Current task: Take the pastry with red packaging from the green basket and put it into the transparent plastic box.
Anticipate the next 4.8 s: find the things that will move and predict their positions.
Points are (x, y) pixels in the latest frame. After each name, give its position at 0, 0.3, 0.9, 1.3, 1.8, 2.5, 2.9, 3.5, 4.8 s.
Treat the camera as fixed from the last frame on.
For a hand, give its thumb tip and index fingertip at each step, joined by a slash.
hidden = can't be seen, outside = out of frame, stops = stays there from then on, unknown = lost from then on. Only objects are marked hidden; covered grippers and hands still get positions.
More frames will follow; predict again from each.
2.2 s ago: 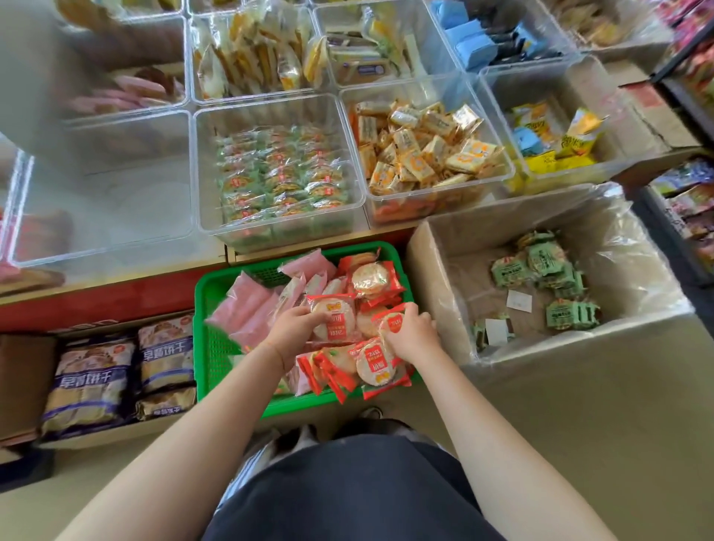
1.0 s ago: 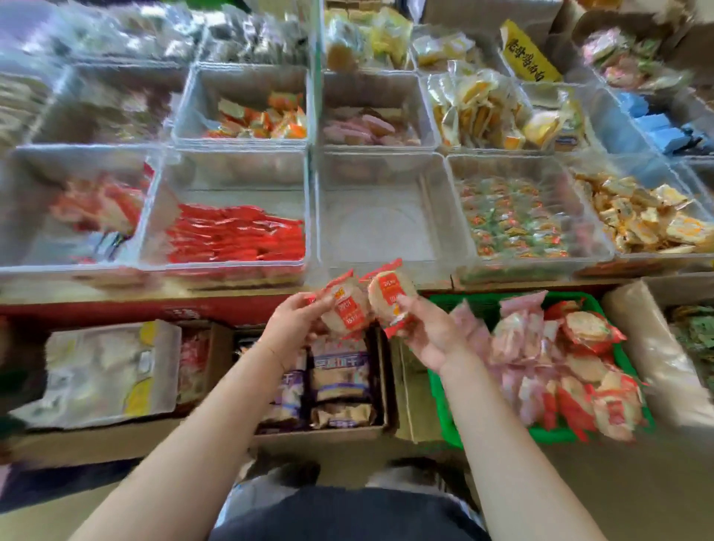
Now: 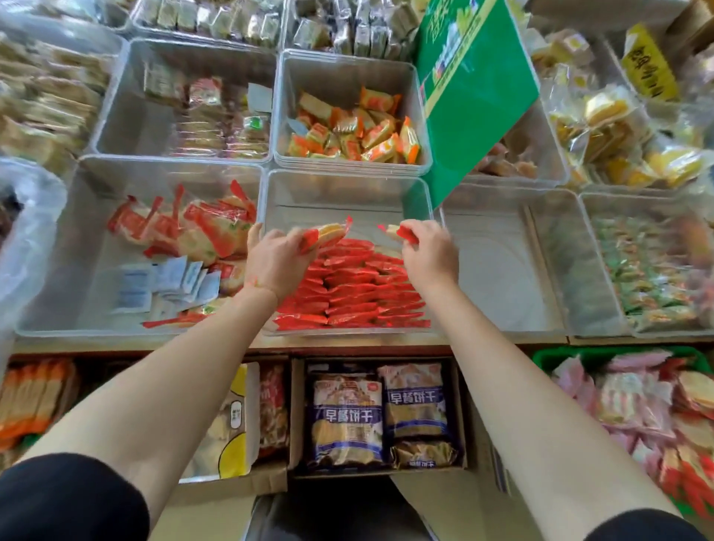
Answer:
red-wrapped round pastry: (326, 234) (327, 229) (328, 228) (311, 235) (391, 208) (380, 242) hidden hidden hidden
red-wrapped round pastry: (398, 232) (384, 235) (379, 242) (392, 240) (392, 240) hidden hidden hidden hidden
left hand: (316, 246)/(304, 239) (312, 239)/(302, 237) (309, 237)/(302, 235) (307, 241)/(303, 233) (322, 252)/(307, 218) (320, 249)/(307, 225) (320, 250)/(306, 224) (320, 252)/(308, 223) (694, 462)/(697, 467)
right hand: (409, 238)/(404, 224) (398, 235)/(387, 232) (386, 251)/(378, 254) (323, 244)/(309, 216) (388, 219)/(397, 195) (381, 240)/(382, 247) (343, 220)/(344, 226) (328, 238)/(331, 236) outside

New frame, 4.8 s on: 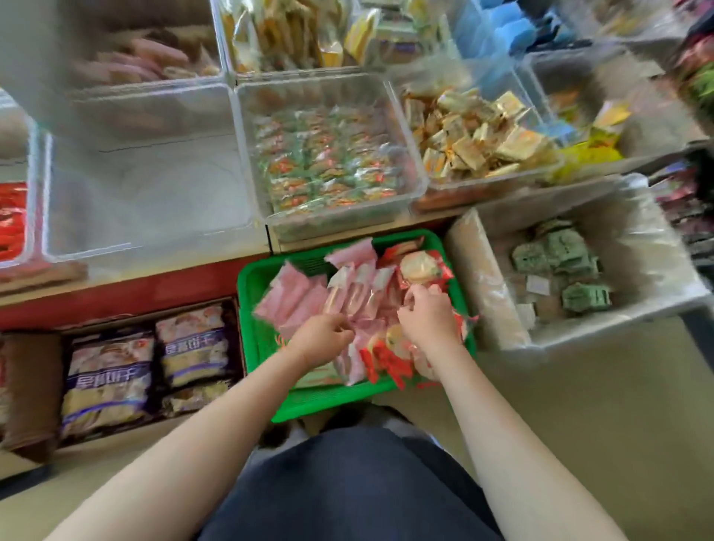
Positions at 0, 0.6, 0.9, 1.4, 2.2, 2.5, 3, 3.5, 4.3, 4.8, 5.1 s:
red-wrapped round pastry: (379, 351) (390, 344) (384, 327) (301, 324) outside outside outside outside outside outside outside
red-wrapped round pastry: hidden (426, 342) (418, 325) (374, 298) outside outside outside outside outside outside outside
left hand: (348, 335)/(352, 340) (376, 337)/(374, 334) (366, 320)/(367, 324) (290, 299)/(299, 309) outside outside outside outside outside outside outside
right hand: (406, 309)/(408, 300) (425, 329)/(424, 319) (411, 308)/(415, 302) (372, 274)/(359, 283) outside outside outside outside outside outside outside

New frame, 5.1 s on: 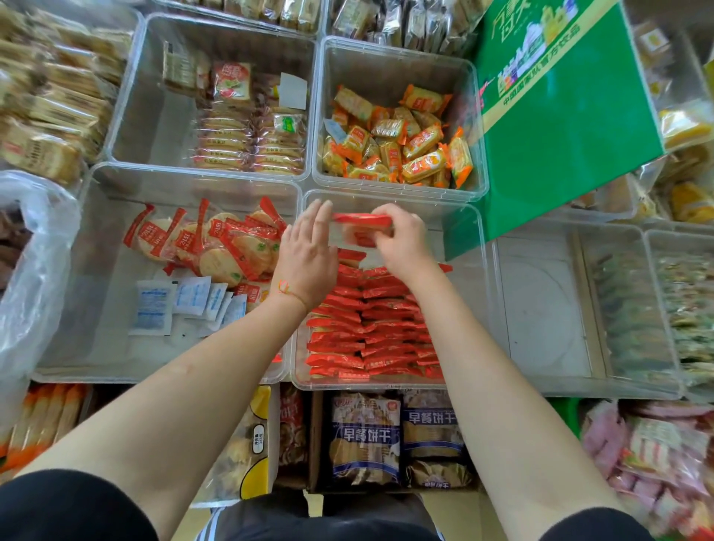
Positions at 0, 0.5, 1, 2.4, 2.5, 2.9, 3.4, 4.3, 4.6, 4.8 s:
green plastic basket: (647, 469) (647, 469) (647, 469) (648, 473) (647, 471) (618, 473) (639, 480) stops
red-wrapped round pastry: (364, 226) (348, 235) (337, 245) hidden hidden hidden hidden hidden hidden hidden
red-wrapped round pastry: hidden hidden hidden hidden hidden hidden outside outside outside (713, 526)
left hand: (326, 245)/(324, 207) (325, 251)/(313, 201) (325, 251)/(315, 202) (588, 480)/(560, 452) (583, 480)/(559, 451) (559, 487)/(535, 461) (646, 496)/(630, 482) outside outside outside/(696, 518)
right hand: (372, 227)/(369, 217) (362, 241)/(347, 231) (343, 243)/(336, 236) (695, 496)/(712, 462) (689, 495)/(713, 464) (656, 495)/(663, 465) (676, 531)/(677, 491) outside outside outside

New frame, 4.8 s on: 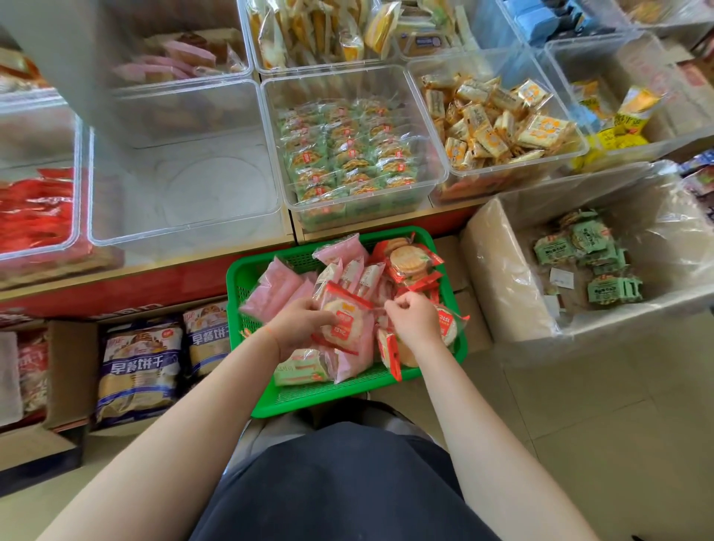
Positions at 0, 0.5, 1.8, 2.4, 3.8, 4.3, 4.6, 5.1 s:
red-wrapped round pastry: (344, 318) (329, 313) outside outside outside outside outside (7, 170)
red-wrapped round pastry: (388, 338) (394, 324) outside outside (8, 180) outside outside hidden
left hand: (342, 323)/(337, 318) (325, 332)/(330, 297) outside outside outside outside outside outside
right hand: (386, 299)/(391, 311) (403, 304)/(406, 302) outside outside outside/(18, 164) outside outside (20, 165)/(14, 167)

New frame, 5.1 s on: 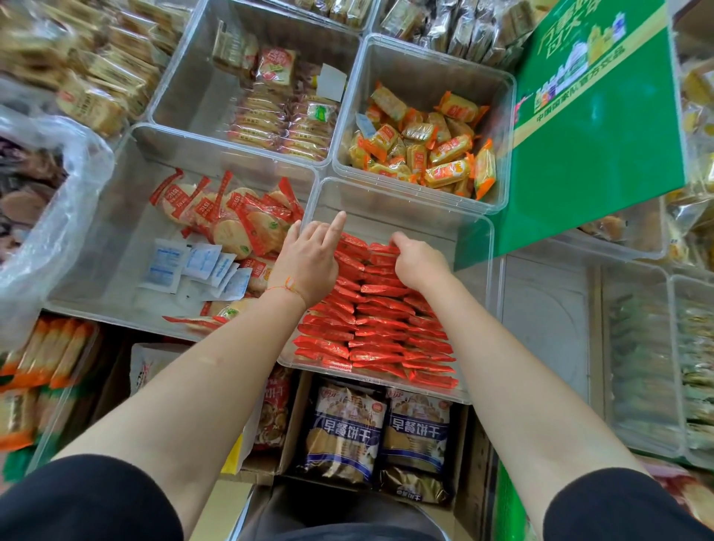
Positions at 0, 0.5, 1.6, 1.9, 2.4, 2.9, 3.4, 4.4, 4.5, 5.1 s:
red-wrapped round pastry: outside outside outside outside outside outside outside (414, 453) (405, 449) (367, 274)
red-wrapped round pastry: outside outside outside outside outside outside outside (465, 483) (455, 476) (460, 342)
left hand: (327, 255)/(337, 213) (330, 255)/(341, 216) outside outside outside outside outside (421, 513)/(426, 472) (412, 499)/(416, 469) (367, 294)/(356, 282)
right hand: (408, 257)/(389, 246) (378, 273)/(391, 246) outside outside outside outside outside (463, 506)/(452, 476) (453, 498)/(446, 465) (457, 364)/(470, 351)

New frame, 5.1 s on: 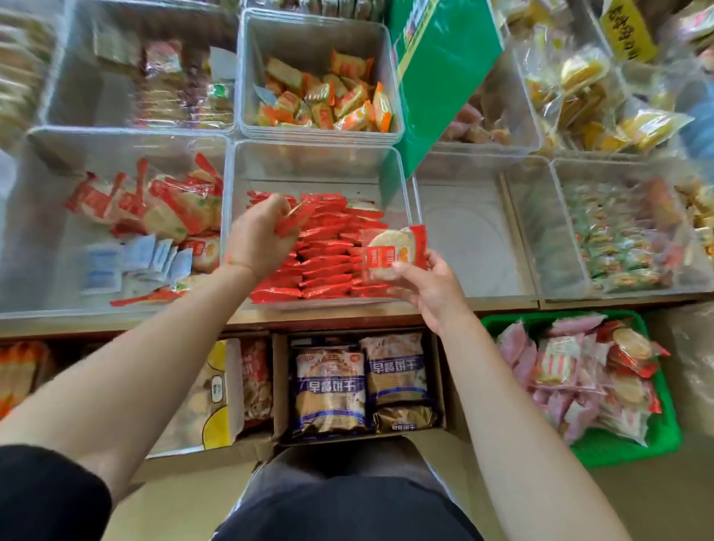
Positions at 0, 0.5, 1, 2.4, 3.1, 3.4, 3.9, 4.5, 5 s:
red-wrapped round pastry: (297, 216) (286, 203) (290, 205) (363, 163) (353, 197) (368, 197) (368, 197) hidden hidden
red-wrapped round pastry: (393, 252) (361, 188) (347, 203) (358, 197) hidden hidden hidden hidden hidden
left hand: (299, 229)/(286, 220) (286, 209)/(267, 205) (287, 206)/(275, 206) (282, 217)/(273, 197) (285, 214)/(273, 209) (286, 211)/(275, 207) (427, 303)/(423, 310) (620, 389)/(624, 396) (619, 385)/(620, 389)
right hand: (392, 265)/(402, 254) (379, 187)/(376, 174) (364, 203)/(352, 193) (372, 163)/(374, 153) (366, 200)/(362, 184) (351, 221)/(343, 226) (451, 311)/(440, 311) (659, 379)/(664, 349) (643, 369)/(635, 337)

